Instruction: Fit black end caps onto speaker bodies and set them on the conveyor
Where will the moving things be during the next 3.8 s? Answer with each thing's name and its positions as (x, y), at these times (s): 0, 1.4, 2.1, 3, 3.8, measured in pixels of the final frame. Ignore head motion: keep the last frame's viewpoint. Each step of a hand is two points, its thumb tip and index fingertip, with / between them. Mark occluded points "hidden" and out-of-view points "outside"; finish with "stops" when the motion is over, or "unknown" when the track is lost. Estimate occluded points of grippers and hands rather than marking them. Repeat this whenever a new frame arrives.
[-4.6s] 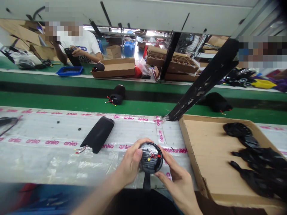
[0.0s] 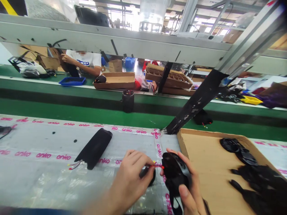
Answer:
black cylindrical speaker body: (147, 174) (142, 175) (138, 174) (143, 172) (144, 173)
black end cap with strap: (176, 173) (159, 174) (146, 173) (145, 165) (146, 168)
left hand: (151, 163)/(153, 169) (151, 167)/(150, 169) (140, 175)/(148, 167) (130, 164)/(137, 153) (132, 168)/(135, 152)
right hand: (183, 181)/(178, 155) (164, 190)/(159, 155) (144, 199)/(152, 153) (162, 168)/(155, 161) (155, 170)/(154, 161)

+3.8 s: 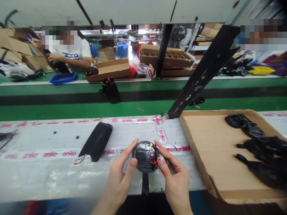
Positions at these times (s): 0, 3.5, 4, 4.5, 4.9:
black cylindrical speaker body: (145, 160) hidden (118, 88) stops
black cylindrical speaker body: (96, 141) hidden hidden (142, 150) (145, 150)
black end cap with strap: (146, 156) hidden (114, 74) stops
black end cap with strap: (236, 121) (236, 121) (236, 121) (226, 128) (175, 156)

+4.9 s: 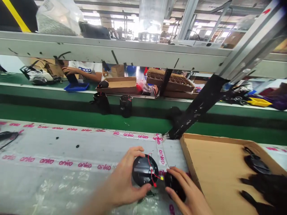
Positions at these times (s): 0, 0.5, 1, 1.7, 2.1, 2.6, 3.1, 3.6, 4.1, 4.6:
black cylindrical speaker body: (145, 171) (149, 173) (151, 176) (148, 174) (150, 173) (150, 172) (144, 172) (145, 175) (149, 173) (150, 173)
black end cap with strap: (175, 184) (170, 183) (174, 171) (168, 172) (167, 172) (170, 174) (158, 175) (148, 173) (150, 171) (150, 171)
left hand: (143, 184)/(145, 160) (152, 170)/(159, 170) (155, 167)/(161, 171) (152, 172)/(158, 173) (152, 168)/(159, 171) (157, 169)/(157, 169) (146, 167)/(152, 170) (135, 161)/(143, 153) (149, 167)/(153, 167) (153, 161)/(154, 164)
right hand: (172, 189)/(168, 172) (172, 194)/(166, 162) (188, 176)/(170, 154) (174, 189)/(168, 155) (178, 184)/(165, 154) (179, 192)/(168, 155) (154, 196)/(159, 155) (142, 201)/(145, 153) (143, 191)/(155, 156) (146, 190)/(159, 153)

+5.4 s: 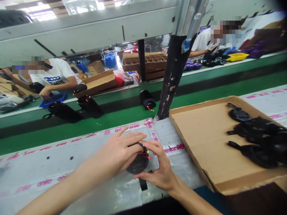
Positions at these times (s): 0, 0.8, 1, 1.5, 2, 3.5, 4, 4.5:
black cylindrical speaker body: (137, 162) (137, 160) (136, 162) (141, 166) (146, 163) (151, 156) (106, 103) (95, 105)
black end cap with strap: (138, 159) (133, 157) (132, 156) (126, 150) (112, 149) (93, 169) (91, 94) hidden
left hand: (139, 150)/(143, 152) (136, 145)/(137, 149) (127, 155)/(130, 143) (122, 158)/(128, 148) (126, 160)/(130, 147) (145, 176)/(135, 146) (107, 103)/(103, 100) (102, 105)/(99, 109)
right hand: (134, 178)/(144, 143) (135, 173)/(143, 136) (135, 173)/(144, 139) (149, 155)/(143, 146) (148, 160)/(147, 147) unknown

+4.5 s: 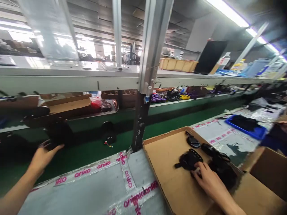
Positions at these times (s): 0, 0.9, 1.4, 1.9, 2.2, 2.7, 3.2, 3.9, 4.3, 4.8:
black cylindrical speaker body: (109, 133) (100, 136) outside outside outside outside outside outside outside outside
black end cap with strap: (191, 160) (185, 172) (171, 186) (153, 206) outside outside (125, 206) (123, 208) outside outside
left hand: (65, 139)/(60, 143) (105, 144)/(101, 130) outside/(85, 191) outside/(72, 212) outside outside outside outside outside outside/(92, 205)
right hand: (195, 169)/(194, 169) (189, 172)/(189, 177) unknown

